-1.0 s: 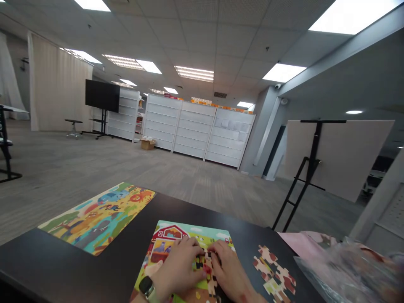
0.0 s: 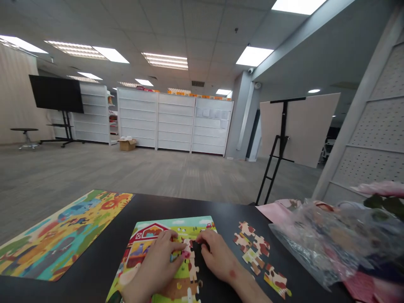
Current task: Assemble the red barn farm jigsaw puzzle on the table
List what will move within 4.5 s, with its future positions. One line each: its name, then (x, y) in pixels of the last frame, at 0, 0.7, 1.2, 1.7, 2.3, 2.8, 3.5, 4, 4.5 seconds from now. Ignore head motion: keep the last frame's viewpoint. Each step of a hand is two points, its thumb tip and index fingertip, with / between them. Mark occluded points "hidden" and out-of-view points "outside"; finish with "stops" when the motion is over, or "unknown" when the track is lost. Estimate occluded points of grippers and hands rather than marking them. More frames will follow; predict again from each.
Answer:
fence corner puzzle piece: (244, 281) (244, 281) (244, 281) (232, 273) (218, 263) (210, 263) outside stops
left hand: (185, 252)/(187, 253) (184, 252)/(187, 248) (171, 249)/(181, 250) (168, 254)/(176, 256) (170, 257)/(177, 255) (173, 260)/(179, 255) (173, 267)/(179, 253) (172, 267)/(179, 253) outside/(183, 252)
right hand: (207, 246)/(197, 246) (228, 232)/(215, 230) (246, 246)/(232, 237) unknown

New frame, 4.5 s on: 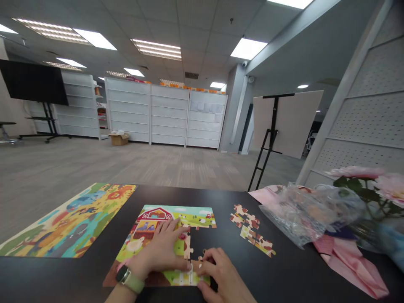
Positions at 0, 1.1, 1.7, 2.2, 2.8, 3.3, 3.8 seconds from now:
fence corner puzzle piece: (201, 272) (200, 272) (248, 263) (248, 263) (248, 263) (248, 263) (224, 266)
white fence edge puzzle piece: (248, 234) (248, 234) (248, 234) (230, 234) (207, 272) (205, 276) (205, 276)
left hand: (187, 267)/(188, 229) (182, 267)/(188, 231) (188, 269)/(189, 230) (188, 269)/(189, 230) (188, 270)/(189, 230) (188, 273)/(189, 230) (192, 273)/(190, 228)
right hand: (204, 284)/(197, 278) (203, 287)/(200, 276) (253, 243)/(253, 242) (238, 238)/(233, 231) (213, 281)/(204, 269) (221, 269)/(212, 255) (229, 273)/(222, 268)

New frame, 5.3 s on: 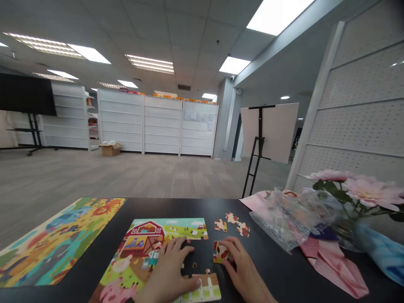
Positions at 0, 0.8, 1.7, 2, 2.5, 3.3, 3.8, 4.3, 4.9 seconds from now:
large-spotted cow edge puzzle piece: (221, 252) (205, 247) (206, 265) (206, 264) (205, 262) (189, 261) (190, 259) (184, 267) (188, 263)
left hand: (197, 287)/(194, 252) (199, 256)/(201, 247) (196, 270)/(204, 264) (199, 271)/(204, 264) (199, 271)/(208, 260) (179, 263)/(185, 258) (184, 250)/(190, 245) (187, 251)/(198, 241) (184, 278)/(196, 254)
right hand: (229, 257)/(219, 245) (211, 250)/(210, 240) (212, 260)/(211, 264) (213, 260)/(211, 265) (213, 256)/(208, 255) (213, 256)/(208, 252) (210, 260)/(206, 260) (207, 274)/(196, 262) (209, 270)/(200, 264)

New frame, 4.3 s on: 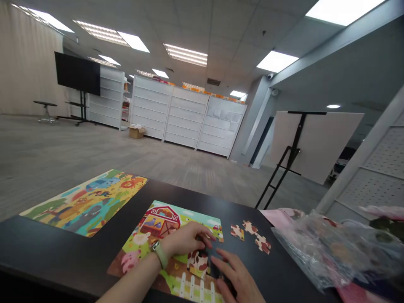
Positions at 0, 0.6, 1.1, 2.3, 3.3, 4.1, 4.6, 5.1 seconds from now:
large-spotted cow edge puzzle piece: (199, 263) (203, 261) (205, 261) (209, 256) (218, 248) stops
brown and cream cow puzzle piece: (263, 244) (263, 244) (263, 244) (263, 244) (263, 244) (260, 246) (246, 267) (241, 264)
left hand: (203, 247)/(215, 242) (198, 274)/(213, 255) (200, 256)/(200, 254) (204, 253)/(210, 237) (217, 271)/(224, 265) (220, 281)/(224, 257) (190, 238)/(194, 229) (194, 249)/(200, 241)
right hand: (221, 278)/(211, 262) (224, 276)/(215, 266) (226, 279)/(216, 270) (229, 280)/(219, 270) (230, 280)/(222, 274) (260, 267)/(255, 252) (252, 280)/(248, 267) (246, 274)/(245, 272)

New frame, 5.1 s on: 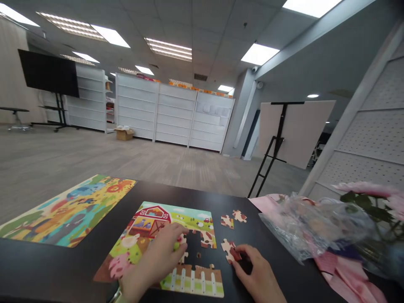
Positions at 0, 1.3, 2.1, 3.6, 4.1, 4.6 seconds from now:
brown and cream cow puzzle piece: (230, 251) (194, 236) stops
small cow and grass edge puzzle piece: (227, 221) (227, 221) (229, 221) (213, 260) stops
cream spotted cow puzzle piece: (239, 216) (239, 216) (239, 216) (238, 216) (254, 276) (245, 285)
left hand: (184, 243)/(190, 234) (185, 245)/(191, 226) (181, 242)/(189, 235) (184, 253)/(194, 245) (204, 278)/(216, 275) (210, 272)/(213, 276)
right hand: (235, 259)/(234, 258) (216, 254)/(210, 253) (224, 245)/(219, 230) (238, 228)/(231, 218) (256, 297)/(246, 275) unknown

